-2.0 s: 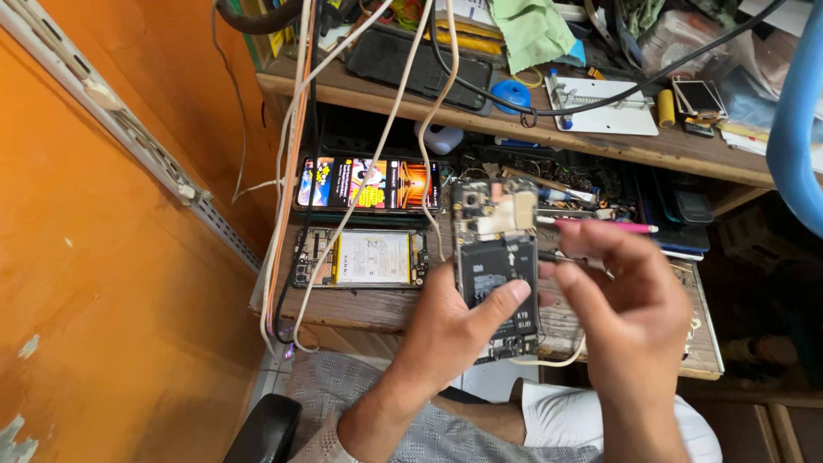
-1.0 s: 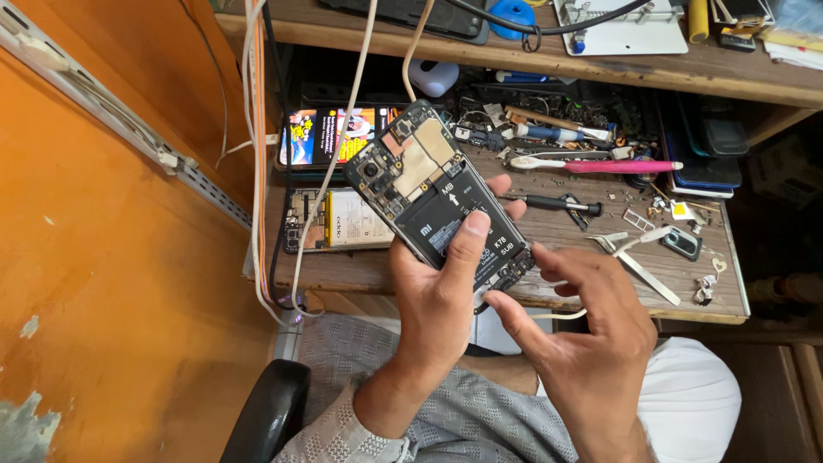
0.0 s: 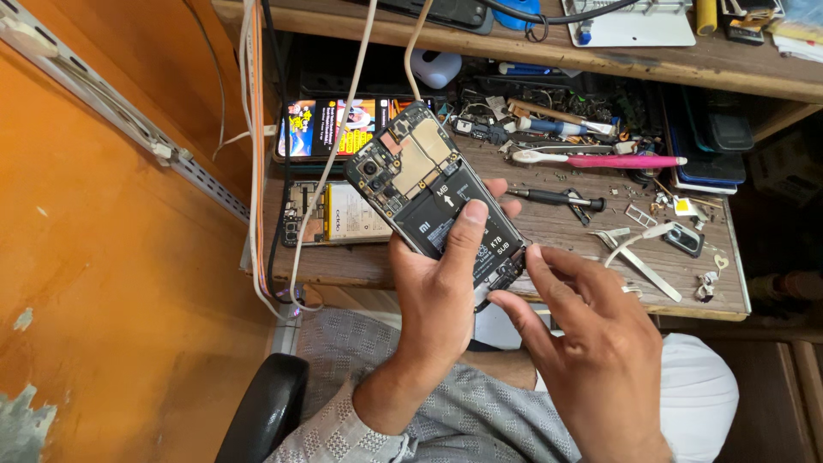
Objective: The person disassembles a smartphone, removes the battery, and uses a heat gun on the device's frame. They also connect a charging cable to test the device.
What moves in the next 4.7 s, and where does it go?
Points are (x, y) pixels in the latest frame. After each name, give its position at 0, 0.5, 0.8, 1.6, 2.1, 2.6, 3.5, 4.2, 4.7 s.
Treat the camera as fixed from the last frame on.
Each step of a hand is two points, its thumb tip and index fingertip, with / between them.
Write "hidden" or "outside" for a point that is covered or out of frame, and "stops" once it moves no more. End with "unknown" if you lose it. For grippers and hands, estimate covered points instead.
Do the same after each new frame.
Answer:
opened black Mi smartphone: (437, 206) (476, 210) (507, 215) (513, 224) (519, 222) (509, 218) (441, 188) (441, 196) (456, 209)
white charging cable: (540, 311) (540, 311) (540, 311) (540, 311) (540, 311) (540, 311) (571, 316) (558, 321) (573, 209)
black flex cable with charging sub-board: (486, 228) (511, 226) (526, 230) (532, 235) (535, 236) (533, 237) (465, 194) (461, 195) (479, 207)
left hand: (475, 207)/(483, 186) (512, 225)/(519, 192) (546, 244)/(542, 218) (550, 254)/(544, 231) (554, 255)/(545, 237) (542, 243)/(545, 212) (506, 246)/(470, 154) (501, 243)/(458, 160) (518, 256)/(483, 180)
right hand: (500, 305)/(531, 255) (580, 240)/(623, 164) (541, 209)/(542, 135) (548, 205)/(540, 157) (544, 203)/(546, 156) (572, 203)/(553, 147) (631, 266)/(635, 247) (672, 251)/(671, 251) (547, 323)/(561, 286)

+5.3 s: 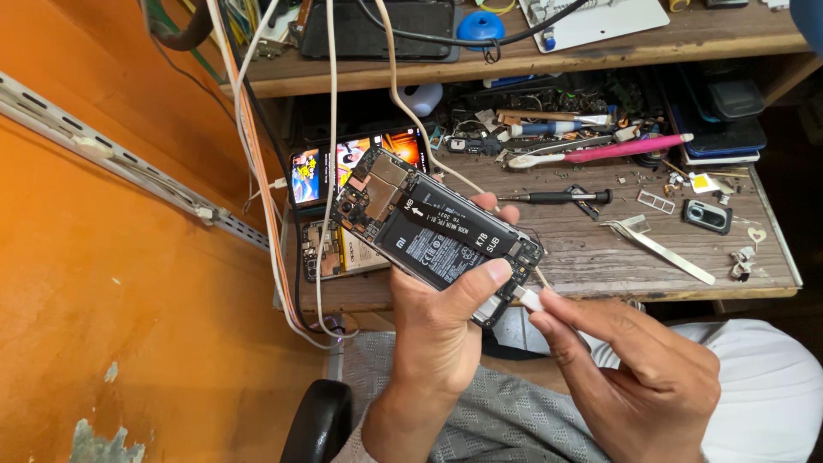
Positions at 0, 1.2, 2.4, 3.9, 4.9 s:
opened black Mi smartphone: (435, 234) (439, 230) (437, 230) (709, 330) (763, 364)
white charging cable: (465, 183) (470, 182) (444, 167) outside outside
black flex cable with charging sub-board: (457, 228) (462, 226) (479, 223) hidden hidden
left hand: (503, 265)/(456, 195) (516, 268)/(459, 193) (475, 267)/(463, 178) unknown
right hand: (541, 315)/(556, 283) (538, 311)/(554, 286) (540, 301)/(541, 276) (589, 404)/(592, 354) (600, 415)/(603, 365)

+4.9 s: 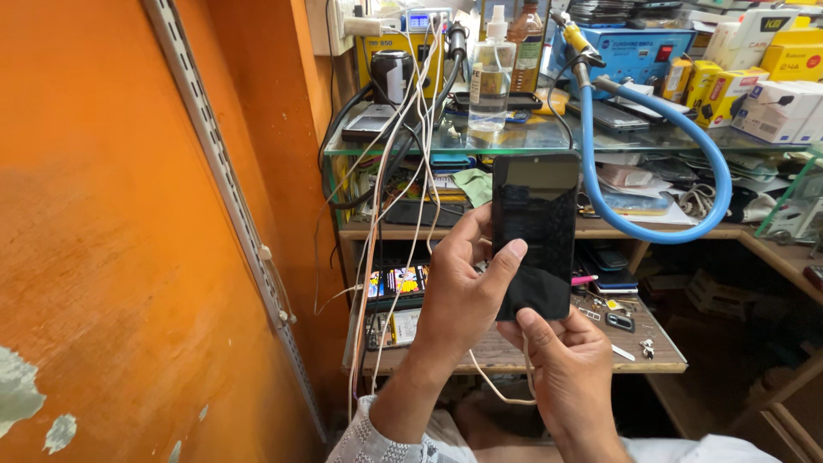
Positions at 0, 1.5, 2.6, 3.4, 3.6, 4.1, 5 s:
opened black Mi smartphone: (535, 234) (534, 229) (535, 230) (531, 226) (539, 223) (542, 223) (657, 259)
white charging cable: (499, 394) (501, 381) (507, 381) (505, 378) (501, 373) (500, 370) (484, 312)
left hand: (522, 245)/(518, 206) (520, 239)/(517, 205) (521, 238)/(518, 205) (519, 237)/(515, 208) (526, 231)/(523, 198) (527, 234)/(523, 199) (616, 304)/(585, 254)
right hand: (527, 315)/(526, 301) (528, 306)/(529, 298) (531, 308)/(531, 297) (528, 306)/(527, 295) (529, 300)/(528, 292) (531, 298)/(530, 293) (627, 335)/(641, 312)

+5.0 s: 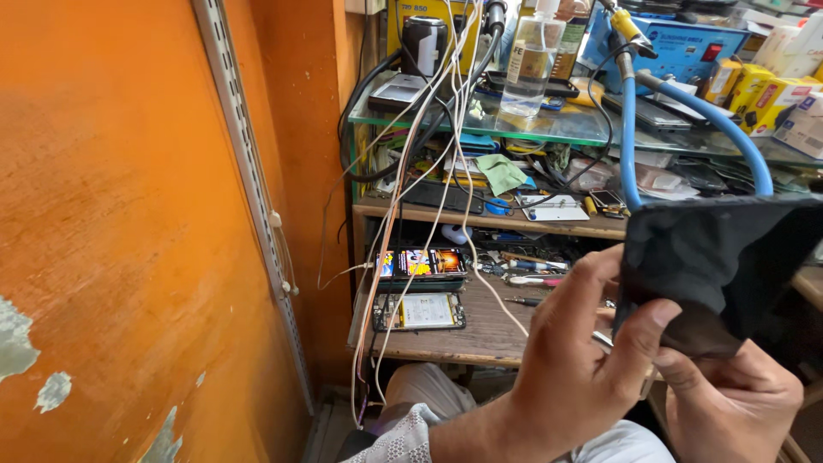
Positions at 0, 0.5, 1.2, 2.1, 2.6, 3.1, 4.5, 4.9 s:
opened black Mi smartphone: (705, 270) (688, 269) (685, 261) (594, 248) (589, 249) (591, 250) (598, 246) (599, 245)
white charging cable: (504, 309) (499, 305) (501, 307) (526, 406) (524, 404) (525, 405) stops
left hand: (669, 312)/(637, 258) (660, 307)/(634, 255) (658, 299)/(635, 247) (586, 264)/(576, 226) (582, 265)/(571, 224) (583, 266)/(572, 225) (592, 265)/(583, 224) (592, 265)/(583, 224)
right hand: (654, 346)/(670, 324) (647, 348)/(660, 328) (645, 344)/(655, 323) (572, 332)/(571, 317) (566, 328)/(566, 318) (567, 329)/(567, 320) stops

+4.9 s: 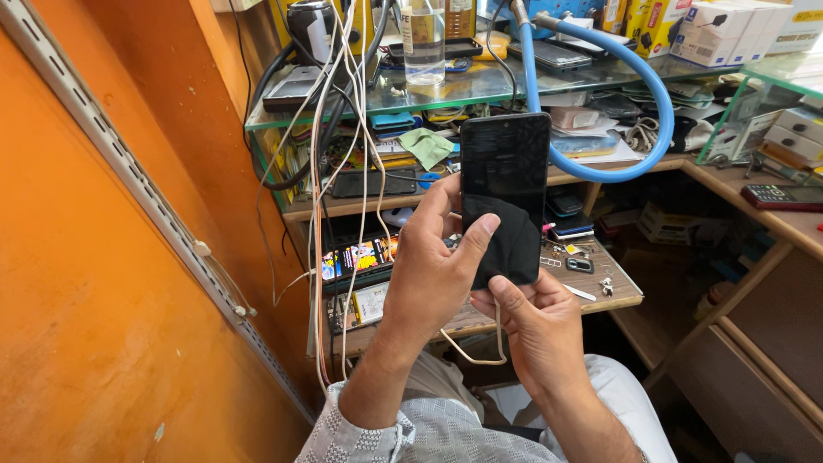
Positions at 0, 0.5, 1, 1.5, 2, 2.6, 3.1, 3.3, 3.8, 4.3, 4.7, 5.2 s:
opened black Mi smartphone: (504, 197) (502, 195) (505, 198) (504, 198) (476, 194) (414, 209) (419, 213) (419, 216) (418, 218) (419, 222) (391, 215) (549, 356)
white charging cable: (473, 360) (473, 360) (474, 360) (473, 359) (508, 306) (494, 340) (510, 317) (504, 299) (498, 296) (496, 298) (507, 329) (423, 215)
black flex cable with charging sub-board: hidden hidden hidden hidden hidden (440, 202) (448, 205) (447, 206) (445, 209) (445, 211) (419, 202) (492, 274)
left hand: (494, 219)/(481, 179) (492, 217)/(481, 178) (493, 217)/(480, 177) (492, 218)/(481, 178) (531, 233)/(455, 152) (475, 238)/(440, 148) (491, 249)/(445, 149) (485, 248)/(446, 154) (482, 243)/(446, 162) (485, 246)/(448, 166) (458, 236)/(426, 154) (581, 412)/(582, 281)
right hand: (500, 281)/(499, 274) (499, 279)/(497, 268) (500, 279)/(499, 270) (500, 281)/(499, 270) (515, 249)/(527, 231) (509, 273)/(521, 240) (509, 269)/(515, 253) (508, 267)/(515, 254) (504, 261)/(515, 253) (507, 265)/(519, 258) (547, 258)/(555, 242) (422, 325)/(413, 299)

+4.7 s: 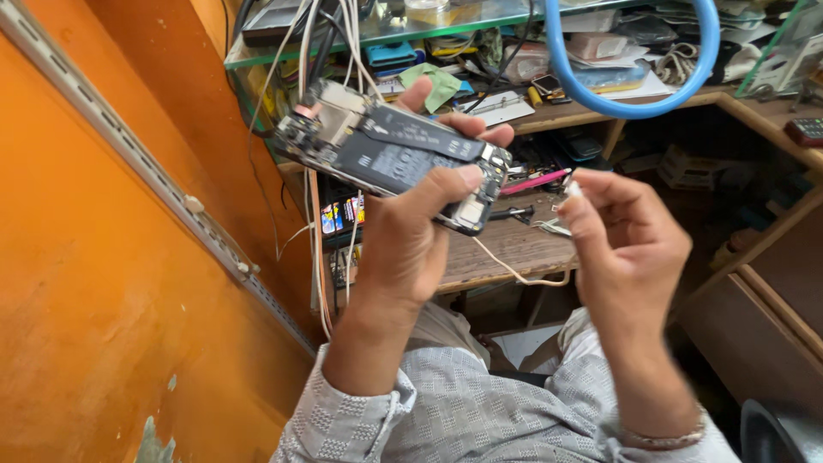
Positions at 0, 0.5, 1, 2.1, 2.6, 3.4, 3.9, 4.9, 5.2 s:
opened black Mi smartphone: (392, 154) (576, 314) (571, 303) (452, 270) (451, 261) (455, 216) (457, 224) (440, 232) (430, 227)
white charging cable: (522, 279) (429, 153) hidden hidden hidden hidden hidden hidden hidden
black flex cable with charging sub-board: (424, 138) (509, 220) (600, 310) (466, 275) (466, 268) (468, 224) (467, 230) (505, 212) (524, 196)
left hand: (470, 177)/(432, 79) (615, 379)/(621, 227) (605, 407)/(634, 299) (411, 244)/(488, 243) (413, 240)/(482, 239) (431, 212)/(478, 225) (432, 218)/(476, 230) (410, 217)/(457, 213) (399, 216)/(447, 207)
right hand: (571, 201)/(581, 183) (430, 277)/(419, 250) (416, 366)/(401, 334) (752, 423)/(765, 409) (683, 354)/(690, 337) (466, 201)/(468, 190) (463, 213)/(465, 199) (513, 177)/(520, 174) (537, 170)/(542, 163)

